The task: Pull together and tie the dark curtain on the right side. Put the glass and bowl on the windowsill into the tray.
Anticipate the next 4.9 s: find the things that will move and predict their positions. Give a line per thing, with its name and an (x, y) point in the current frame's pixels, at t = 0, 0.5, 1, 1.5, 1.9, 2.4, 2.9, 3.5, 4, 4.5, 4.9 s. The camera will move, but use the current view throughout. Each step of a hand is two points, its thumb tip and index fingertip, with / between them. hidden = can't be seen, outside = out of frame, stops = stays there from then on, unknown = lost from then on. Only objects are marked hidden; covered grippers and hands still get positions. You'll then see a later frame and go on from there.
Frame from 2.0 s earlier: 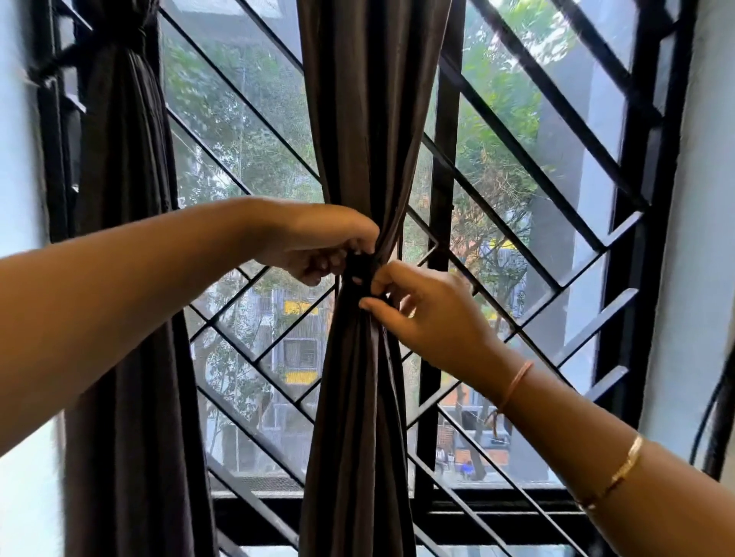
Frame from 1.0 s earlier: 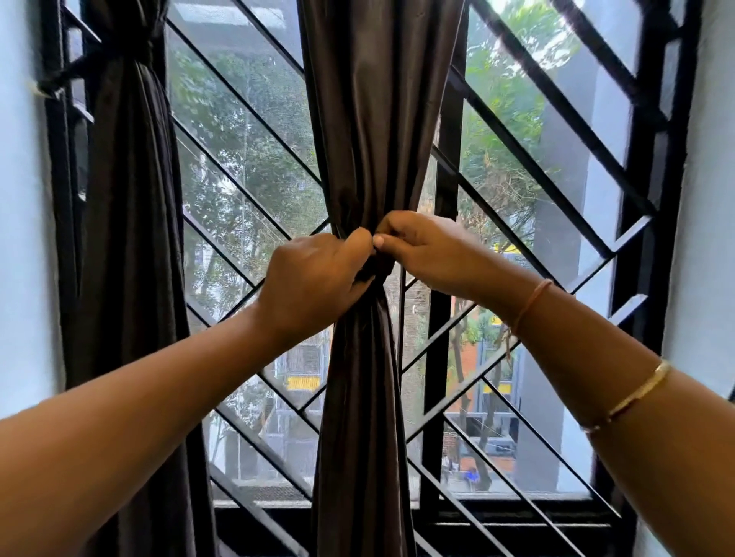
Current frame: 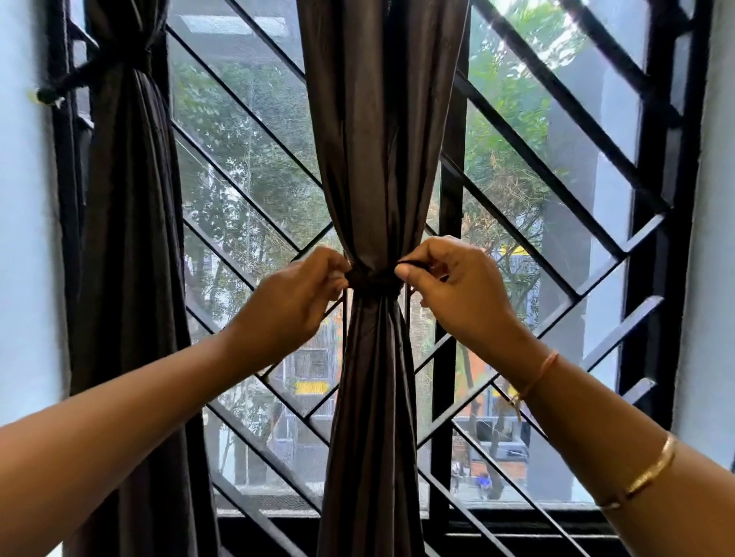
dark brown curtain: (374, 299) (357, 309) (364, 308) (373, 306) outside stops
dark fabric curtain tie: (376, 279) (365, 290) (373, 289) (389, 288) (394, 281) (394, 281) hidden hidden hidden hidden hidden
dark brown curtain: (129, 276) (129, 276) (129, 276) (129, 276) (129, 276) (129, 276) (129, 276) (249, 532) outside outside outside
left hand: (346, 277)/(349, 265) (309, 291)/(306, 290) (322, 302)/(319, 301) (354, 300)/(350, 306) (356, 354)/(370, 321) (289, 521)/(310, 482) outside outside outside outside outside
right hand: (396, 265)/(398, 267) (413, 286)/(423, 294) (425, 282)/(435, 291) (413, 277)/(425, 289) (369, 372)/(402, 328) (299, 529)/(286, 508) outside outside outside outside outside

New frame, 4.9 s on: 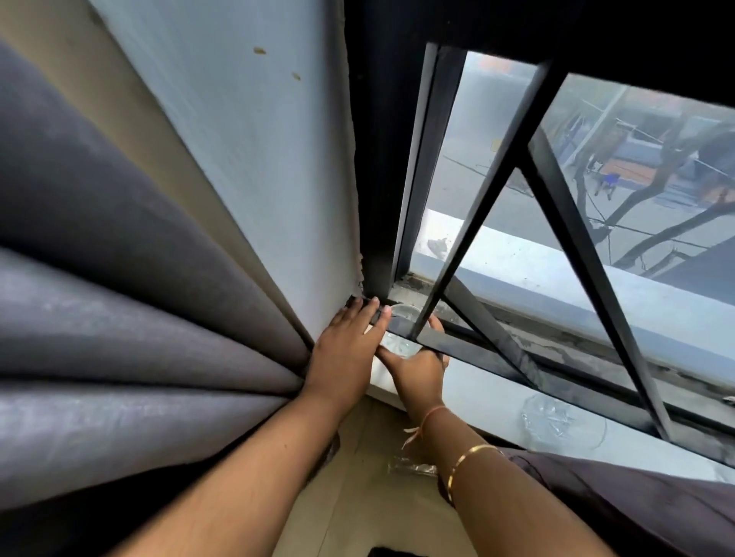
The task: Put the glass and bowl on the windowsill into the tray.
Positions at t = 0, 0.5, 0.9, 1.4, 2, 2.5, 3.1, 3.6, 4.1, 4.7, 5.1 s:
dark brown curtain: (643, 505) (673, 526) outside outside (493, 457) stops
clear cut glass: (403, 331) (415, 391) (521, 544) hidden hidden hidden hidden hidden hidden hidden hidden
left hand: (358, 335)/(389, 290) (353, 381)/(359, 326) (340, 447)/(371, 341) outside unknown
right hand: (372, 339)/(409, 324) (384, 405)/(426, 367) (427, 518)/(494, 400) unknown

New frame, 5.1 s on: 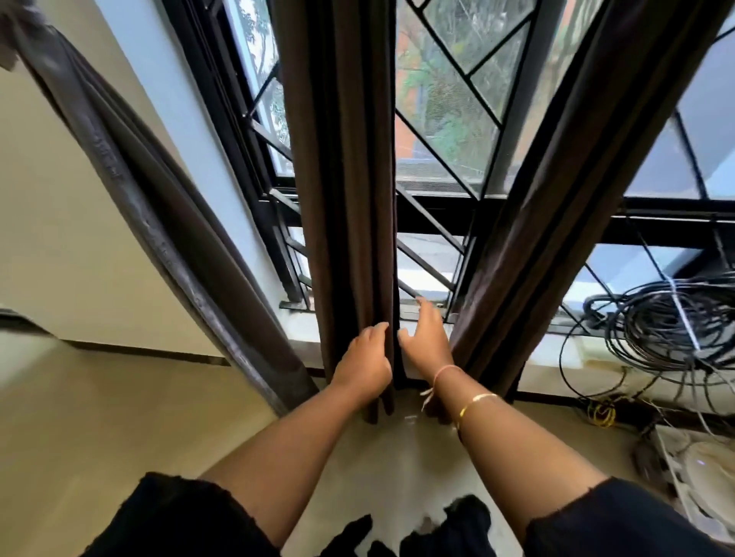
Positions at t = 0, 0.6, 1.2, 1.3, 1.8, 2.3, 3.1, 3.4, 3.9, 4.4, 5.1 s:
dark brown curtain: (345, 184) (282, 172) (281, 304) (285, 306) (302, 301) (280, 309) (495, 481) stops
clear cut glass: hidden (375, 322) (375, 322) (375, 322) (373, 324) (382, 334) (517, 437) outside outside outside outside
left hand: (381, 352)/(385, 318) (366, 279)/(360, 260) (349, 325)/(345, 315) (352, 326)/(353, 308) (358, 318)/(361, 301) (352, 345)/(351, 312) (488, 446)/(480, 409) (595, 556)/(588, 505) outside outside outside
right hand: (399, 328)/(413, 299) (343, 337)/(339, 330) (369, 337)/(393, 324) (364, 337)/(390, 323) (361, 329)/(381, 326) (371, 344)/(388, 329) (489, 448)/(517, 423) outside/(664, 554) outside outside outside

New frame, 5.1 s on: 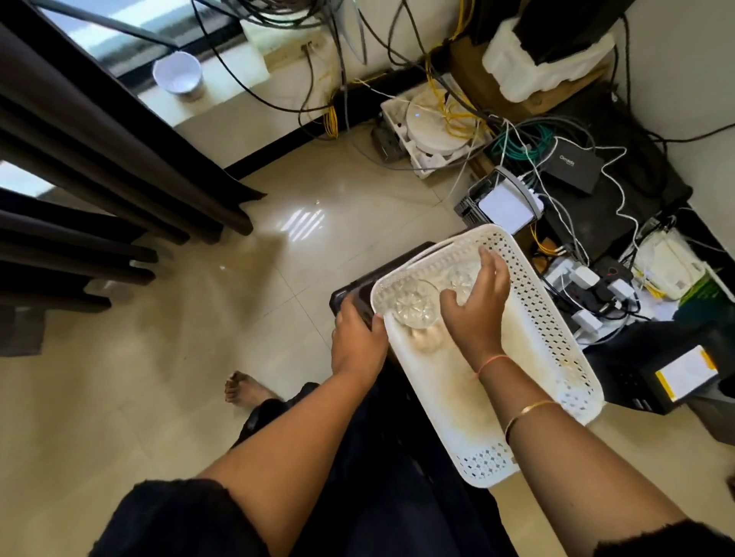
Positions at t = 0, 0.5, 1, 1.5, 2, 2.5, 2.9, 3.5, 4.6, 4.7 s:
dark brown curtain: (103, 138) (103, 138) (103, 138) (111, 33) (156, 67) (155, 76) (127, 68) (150, 170) stops
dark brown curtain: (69, 247) (69, 247) (69, 247) outside outside outside outside stops
clear cut glass: (73, 110) (73, 110) (73, 110) (73, 110) (73, 110) (81, 107) (73, 135) (84, 214) (454, 358) (448, 356)
left hand: (378, 311)/(354, 292) (195, 261)/(181, 244) outside (42, 183)/(30, 164) (75, 190)/(64, 159) (76, 193)/(66, 158) (111, 224)/(101, 188) (187, 298)/(192, 276) (396, 347)/(377, 308) (399, 348)/(378, 306)
right hand: (450, 292)/(479, 251) (214, 253)/(204, 226) outside (62, 144)/(62, 121) (67, 128)/(102, 102) (69, 117)/(105, 107) (70, 153)/(98, 126) (103, 253)/(103, 202) (422, 366)/(465, 336) (416, 365)/(460, 335)

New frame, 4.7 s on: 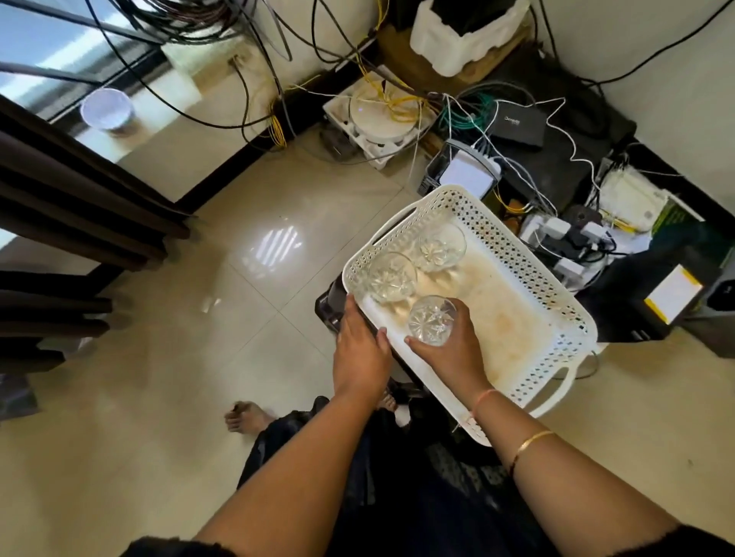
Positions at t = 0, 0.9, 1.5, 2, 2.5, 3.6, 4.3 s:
dark brown curtain: (75, 189) (75, 189) (75, 189) outside outside outside outside
small white bowl: (107, 109) (107, 109) (107, 109) (107, 109) (107, 109) (98, 129) (96, 121)
left hand: (382, 326)/(351, 289) (308, 298)/(274, 271) outside outside outside (20, 144)/(2, 134) (82, 202)/(59, 174)
right hand: (404, 339)/(442, 299) (321, 283)/(349, 243) (57, 151)/(67, 102) outside (107, 138)/(117, 122) (90, 151)/(99, 106) (88, 161)/(95, 82)

